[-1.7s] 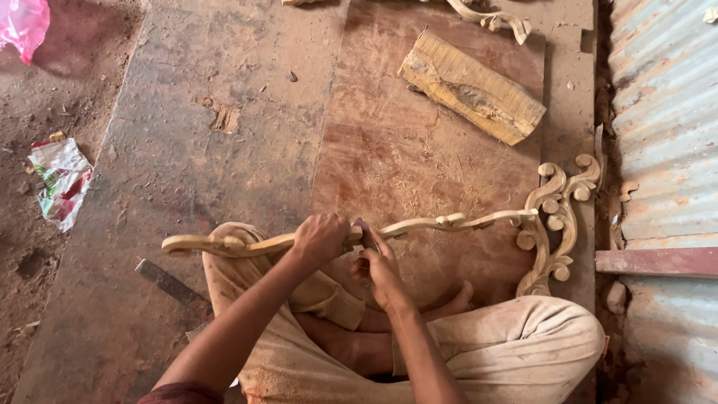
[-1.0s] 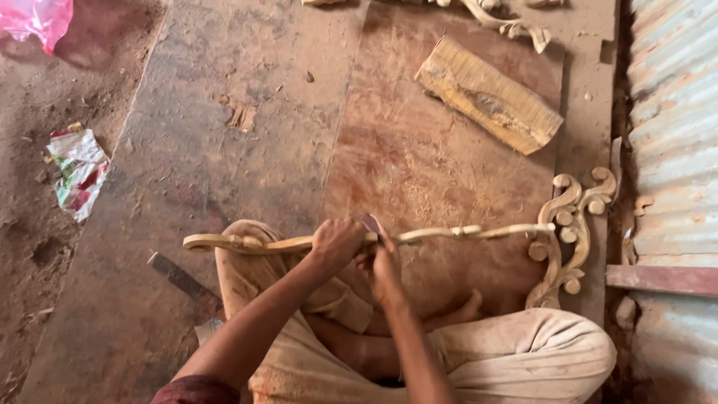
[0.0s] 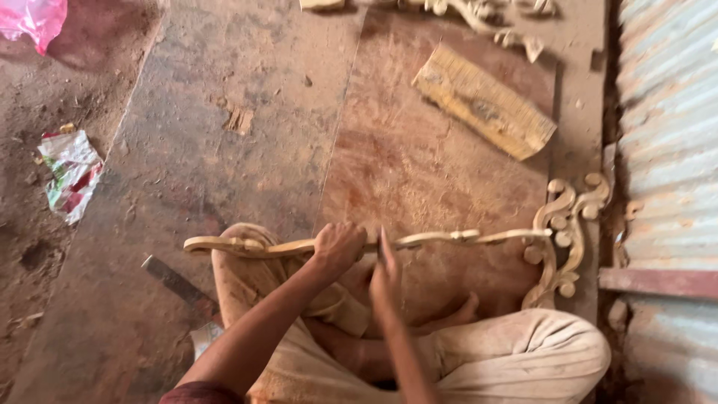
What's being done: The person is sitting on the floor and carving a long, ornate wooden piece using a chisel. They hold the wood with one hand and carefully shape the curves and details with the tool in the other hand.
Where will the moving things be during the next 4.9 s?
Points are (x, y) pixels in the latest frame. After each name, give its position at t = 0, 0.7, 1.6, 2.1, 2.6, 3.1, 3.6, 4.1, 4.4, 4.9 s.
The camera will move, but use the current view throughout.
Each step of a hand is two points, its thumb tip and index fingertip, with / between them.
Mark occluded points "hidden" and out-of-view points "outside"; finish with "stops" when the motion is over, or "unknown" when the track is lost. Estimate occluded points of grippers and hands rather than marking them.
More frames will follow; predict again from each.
small dark sanding tool: (380, 247) (378, 243) (379, 254) (372, 227) (371, 229) (371, 245) (374, 242) (374, 225) (379, 229) (380, 235)
right hand: (382, 245)/(382, 225) (380, 251)/(380, 231) (386, 247)/(385, 229) (375, 252)/(374, 221) (376, 245)/(375, 214) (370, 254)/(375, 218) (371, 261)/(379, 226) (379, 254)/(380, 220) (381, 257)/(381, 225) (378, 251)/(378, 225)

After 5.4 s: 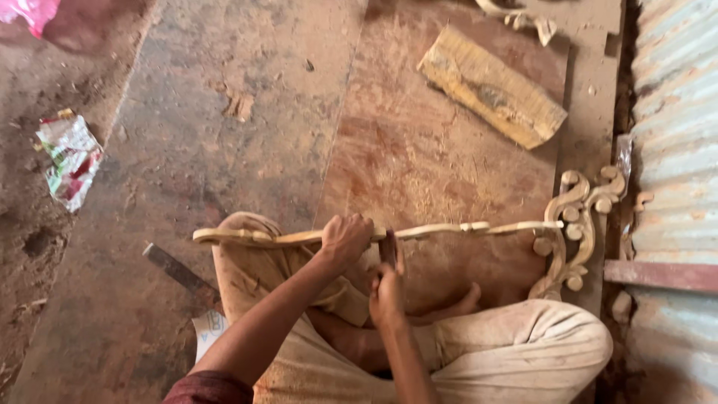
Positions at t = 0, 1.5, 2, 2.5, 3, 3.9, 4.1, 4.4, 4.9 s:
small dark sanding tool: (388, 247) (383, 239) (384, 234) (385, 222) (392, 246) (386, 236) (388, 243) (393, 232) (389, 231)
right hand: (379, 258)/(394, 224) (388, 250)/(388, 215) (384, 250)/(387, 217) (387, 254)/(386, 222) (385, 260)/(393, 225) (395, 258)/(393, 223) (383, 248)/(392, 225) (397, 236)/(392, 224) (395, 244)/(393, 232)

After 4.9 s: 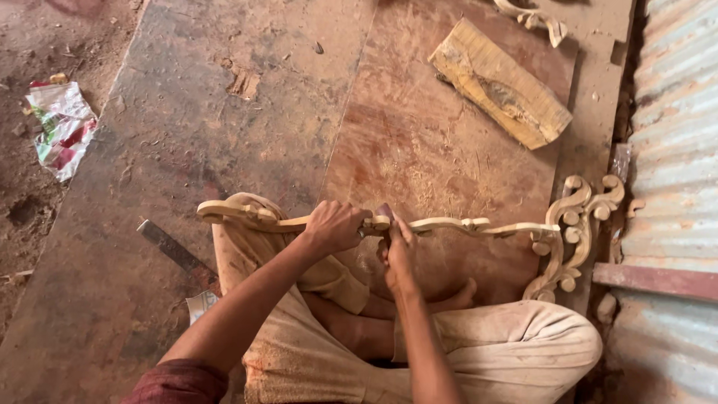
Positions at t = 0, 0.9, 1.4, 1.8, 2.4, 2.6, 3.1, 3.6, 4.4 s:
long carved wooden strip: (378, 224) (378, 224) (376, 220) (380, 226) (379, 226) (379, 227) (381, 223) (378, 221) (357, 196)
small dark sanding tool: (387, 219) (394, 224) (389, 214) (392, 239) (391, 230) (391, 231) (398, 228) (390, 253) (382, 268)
left hand: (355, 227)/(363, 220) (364, 228)/(367, 218) (367, 223)/(364, 219) (363, 225)/(368, 215) (366, 229)/(366, 221) (370, 228)/(366, 221) (364, 227)/(368, 220) (364, 226)/(366, 217) (360, 221)/(355, 191)
right hand: (393, 232)/(391, 220) (392, 235)/(387, 216) (395, 236)/(392, 217) (400, 230)/(398, 217) (394, 239)/(393, 216) (392, 245)/(390, 218) (401, 226)/(396, 215) (405, 260)/(402, 246) (390, 282)/(392, 252)

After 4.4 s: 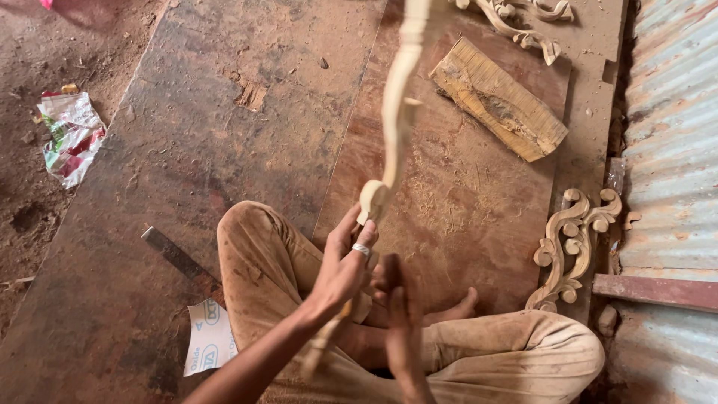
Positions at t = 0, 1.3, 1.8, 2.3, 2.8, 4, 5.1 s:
long carved wooden strip: (371, 202) (318, 231) (278, 229) (289, 234) (285, 225) (289, 223) (296, 227)
small dark sanding tool: (392, 273) hidden (400, 243) (374, 241) (363, 224) (365, 216) (370, 218)
left hand: (374, 225)/(369, 197) (339, 243)/(343, 230) (338, 238)/(332, 241) (350, 236)/(349, 224) (344, 236)/(339, 232) (346, 233)/(341, 236) (350, 235)/(345, 235)
right hand: (401, 286)/(401, 258) (498, 278)/(484, 251) (407, 260)/(395, 247) (372, 258)/(361, 254) (362, 242)/(360, 245) stops

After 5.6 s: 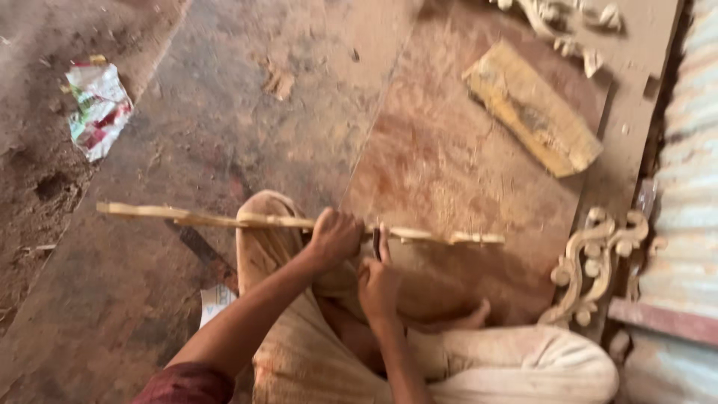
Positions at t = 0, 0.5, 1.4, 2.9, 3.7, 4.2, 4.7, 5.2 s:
long carved wooden strip: (302, 223) (298, 212) (295, 212) (413, 232) (364, 204) (364, 174) (379, 264) (376, 253)
small dark sanding tool: (377, 244) (374, 209) (374, 213) (438, 278) (402, 270) (419, 302) outside (419, 384)
left hand: (363, 223)/(355, 220) (357, 229)/(350, 230) (354, 229)/(350, 227) (381, 259)/(393, 248) (352, 196)/(367, 214) (377, 188)/(363, 169) (393, 269)/(381, 259) (377, 189)/(363, 185)
right hand: (370, 241)/(372, 234) (368, 244)/(366, 246) (369, 247)/(372, 251) (438, 290)/(445, 272) (401, 266)/(402, 247) (399, 308)/(412, 298) (407, 403)/(416, 388) outside/(409, 373)

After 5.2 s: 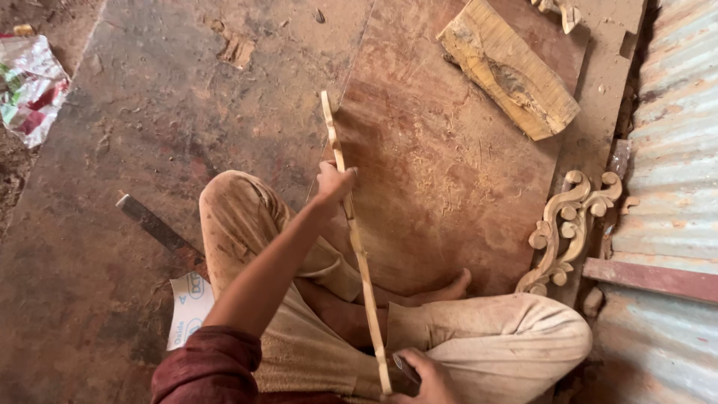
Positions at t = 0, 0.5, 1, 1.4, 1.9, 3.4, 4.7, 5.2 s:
long carved wooden strip: (356, 239) (366, 238) (362, 245) (367, 238) (368, 252) (368, 238) stops
small dark sanding tool: (405, 367) (389, 253) (380, 243) (374, 223) (381, 246) (380, 226) (376, 222) (384, 233)
left hand: (354, 172)/(339, 168) (365, 176)/(345, 162) (367, 178)/(343, 161) (366, 177)/(343, 159) (370, 176)/(339, 153) (370, 173)/(345, 154) stops
right hand: (384, 393)/(395, 356) (394, 248)/(389, 236) (378, 235)/(376, 232) (380, 233)/(374, 233) (378, 229)/(376, 227) stops

